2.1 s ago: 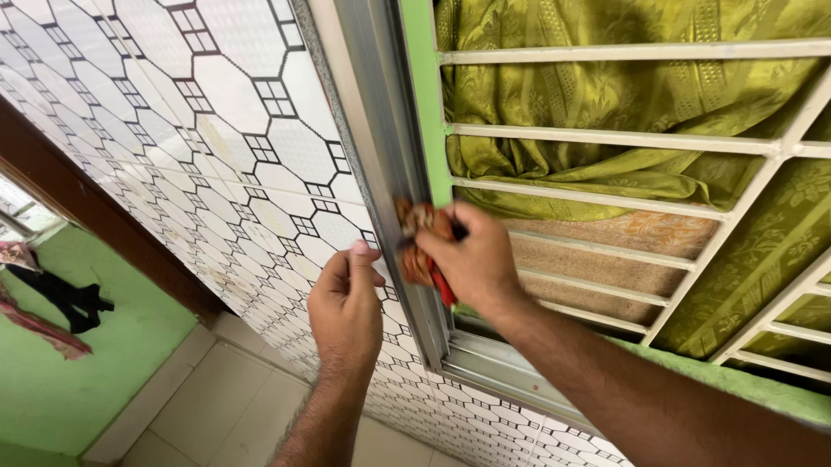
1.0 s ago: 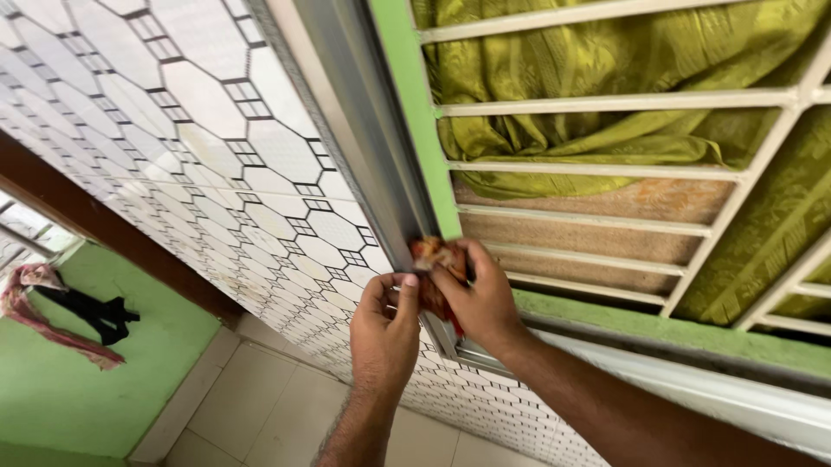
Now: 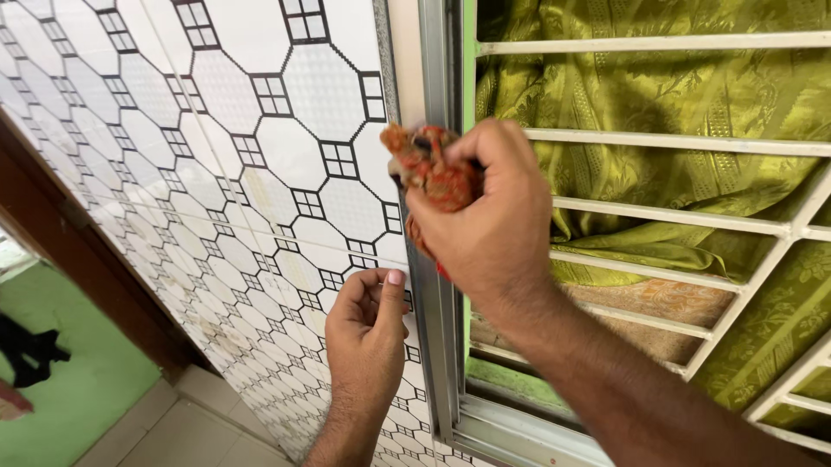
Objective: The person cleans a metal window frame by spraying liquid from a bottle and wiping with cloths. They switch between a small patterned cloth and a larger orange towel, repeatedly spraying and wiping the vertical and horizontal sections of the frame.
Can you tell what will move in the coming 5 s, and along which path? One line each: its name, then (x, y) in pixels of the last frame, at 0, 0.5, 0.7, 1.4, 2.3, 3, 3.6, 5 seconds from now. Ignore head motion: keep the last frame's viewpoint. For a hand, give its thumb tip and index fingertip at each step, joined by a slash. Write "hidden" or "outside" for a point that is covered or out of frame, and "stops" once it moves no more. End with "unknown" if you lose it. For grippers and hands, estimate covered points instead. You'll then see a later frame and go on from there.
orange patterned cloth: (435, 179) (442, 189) (465, 156) (464, 238) (468, 254) (454, 200) (463, 288) (475, 371)
left hand: (397, 273)/(402, 285) (382, 265)/(390, 280) (383, 264)/(389, 275) (430, 272)/(426, 282) (459, 302)/(428, 246) (436, 269)/(413, 252) (432, 265)/(414, 280) (433, 289)/(431, 314)
right hand: (419, 178)/(455, 170) (422, 177)/(453, 188) (446, 139)/(471, 134) (453, 226)/(480, 236) (465, 268)/(471, 231) (454, 213)/(460, 182) (454, 301)/(452, 266) (463, 364)/(466, 362)

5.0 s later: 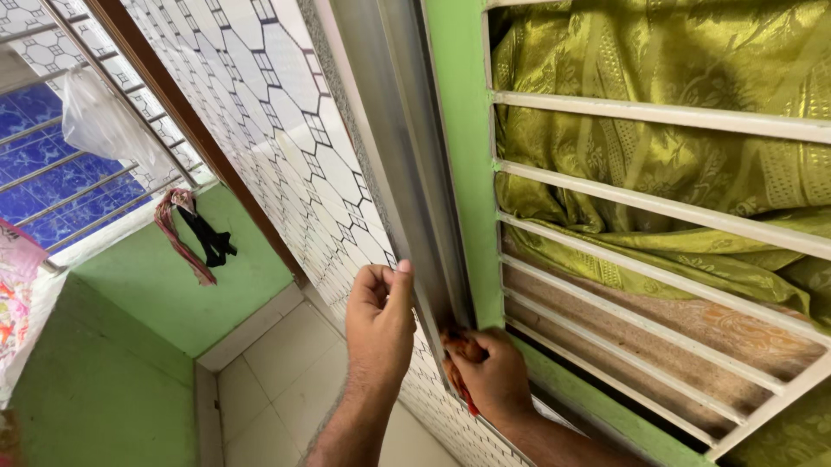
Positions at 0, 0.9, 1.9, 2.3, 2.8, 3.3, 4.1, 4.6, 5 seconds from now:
orange patterned cloth: (460, 355) (457, 349) (594, 388) outside outside (548, 405) (450, 316) (444, 258) (448, 289)
clear spray bottle with white and blue trigger: hidden hidden outside outside outside outside (566, 374) (575, 371) (595, 424)
left hand: (404, 267)/(399, 289) (407, 292)/(405, 304) (611, 434)/(578, 396) outside outside (546, 408)/(535, 378) (455, 302)/(458, 301) (421, 231)/(428, 255) (450, 274)/(442, 298)
right hand: (448, 345)/(456, 344) (447, 338)/(457, 335) (620, 391)/(580, 380) outside outside outside/(784, 408) (453, 194)/(452, 199) (479, 204)/(465, 206) (494, 249)/(479, 247)

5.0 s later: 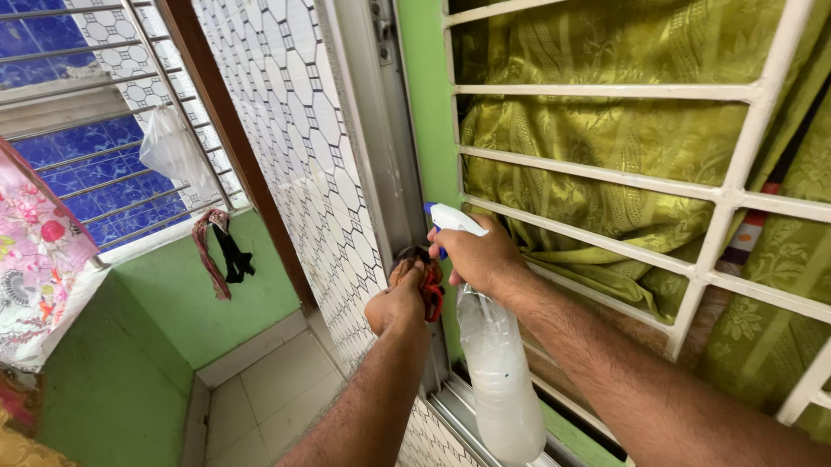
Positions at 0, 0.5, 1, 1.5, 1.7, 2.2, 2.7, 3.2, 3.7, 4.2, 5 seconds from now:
orange patterned cloth: (418, 276) (401, 181) (411, 258) (399, 200) (393, 198) (407, 243) (407, 241) (412, 260) (386, 141) (427, 330) (443, 295)
clear spray bottle with white and blue trigger: (492, 348) (500, 310) (503, 344) (459, 290) (479, 313) (489, 337) (489, 326) (480, 332) (505, 337) (544, 373) (538, 375)
left hand: (419, 264)/(414, 285) (396, 156)/(388, 189) (410, 243)/(400, 263) (397, 182)/(394, 211) (401, 181)/(399, 210) (404, 223)/(395, 245) (407, 225)/(398, 249) (416, 246)/(403, 268) (380, 116)/(373, 149) (421, 320)/(415, 335) (470, 298)/(423, 298)
right hand: (442, 236)/(436, 238) (456, 198)/(449, 200) (457, 245)/(451, 244) (415, 178)/(419, 202) (417, 194)/(419, 214) (424, 215)/(428, 233) (434, 206)/(431, 219) (418, 214)/(425, 235) (462, 226)/(461, 236) (502, 266)/(496, 275) (496, 275)/(493, 283)

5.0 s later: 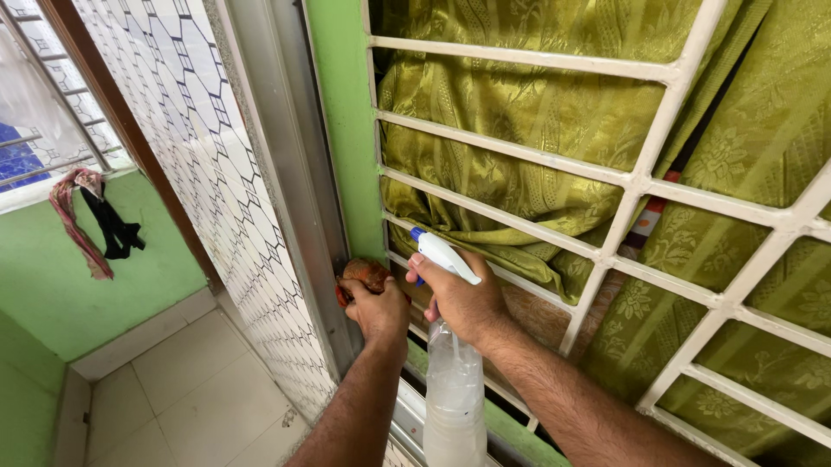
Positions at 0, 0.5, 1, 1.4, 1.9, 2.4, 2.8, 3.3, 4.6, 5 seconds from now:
orange patterned cloth: (364, 278) (346, 209) (350, 256) (357, 232) (358, 152) (353, 276) (353, 267) (362, 302) (418, 366) (425, 373)
clear spray bottle with white and blue trigger: (454, 368) (441, 358) (443, 362) (439, 354) (433, 356) (435, 366) (427, 370) (417, 368) (452, 397) (488, 410)
left hand: (392, 280)/(342, 280) (359, 214)/(344, 192) (390, 281)/(337, 248) (349, 231)/(356, 220) (354, 182)/(353, 136) (368, 291)/(330, 275) (354, 275)/(333, 255) (363, 323)/(343, 293) (363, 279)/(370, 280) (446, 387)/(399, 348)
right hand: (417, 259)/(414, 267) (408, 251)/(403, 262) (416, 257)/(411, 263) (402, 249)/(403, 257) (409, 251)/(402, 259) (406, 267)/(403, 277) (390, 270)/(391, 280) (381, 268)/(379, 279) (452, 294)/(445, 300) (478, 307)/(471, 316)

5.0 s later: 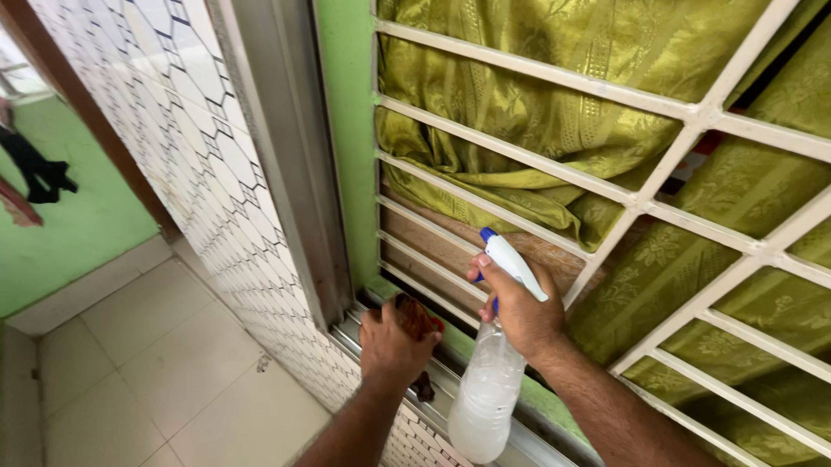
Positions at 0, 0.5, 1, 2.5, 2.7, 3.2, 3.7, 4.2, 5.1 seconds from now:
orange patterned cloth: (415, 327) (410, 335) (392, 336) (430, 316) (427, 306) (382, 293) (374, 294) (360, 310) (386, 274)
clear spray bottle with white and blue trigger: (492, 366) (503, 365) (515, 330) (506, 308) stops
left hand: (439, 340)/(387, 302) (414, 324)/(388, 311) (384, 319)/(351, 305) (439, 334)/(419, 248) (432, 319)/(418, 219) (351, 266)/(371, 258) (391, 355)/(350, 314) (276, 343)/(305, 323) (348, 284)/(351, 280)
right hand: (484, 260)/(474, 269) (501, 257)/(490, 261) (514, 240)/(505, 239) (477, 285)/(478, 252) (438, 278)/(424, 270) (416, 273)/(385, 272) (407, 263)/(367, 257) (389, 283)/(351, 280) (395, 268)/(404, 258)

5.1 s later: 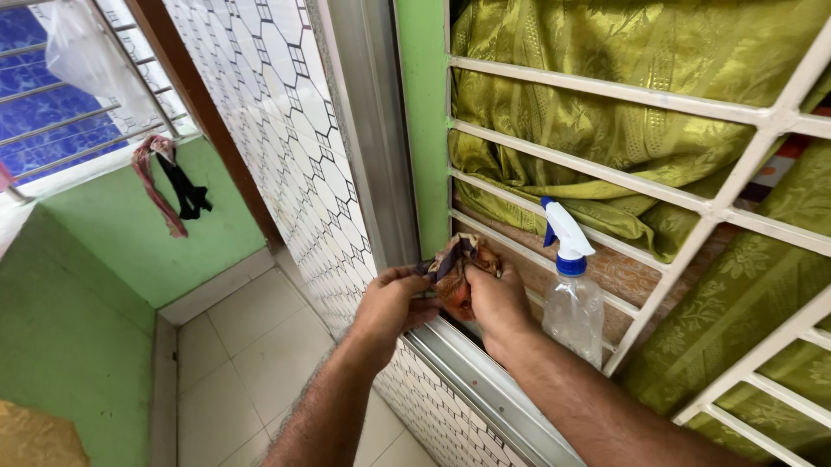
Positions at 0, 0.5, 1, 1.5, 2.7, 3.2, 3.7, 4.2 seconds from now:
orange patterned cloth: (457, 272) (441, 262) (421, 277) (405, 147) outside (405, 137) outside (372, 129)
left hand: (423, 278)/(426, 277) (416, 284)/(417, 292) (372, 269)/(377, 277) (357, 226)/(353, 214) (319, 49)/(322, 84) (328, 79)/(328, 107) (334, 85)/(324, 115) (322, 108)/(316, 111)
right hand: (465, 267)/(474, 259) (438, 250)/(455, 247) (414, 273)/(425, 264) (394, 141)/(405, 128) outside (397, 145)/(409, 117) outside (364, 125)/(374, 111)

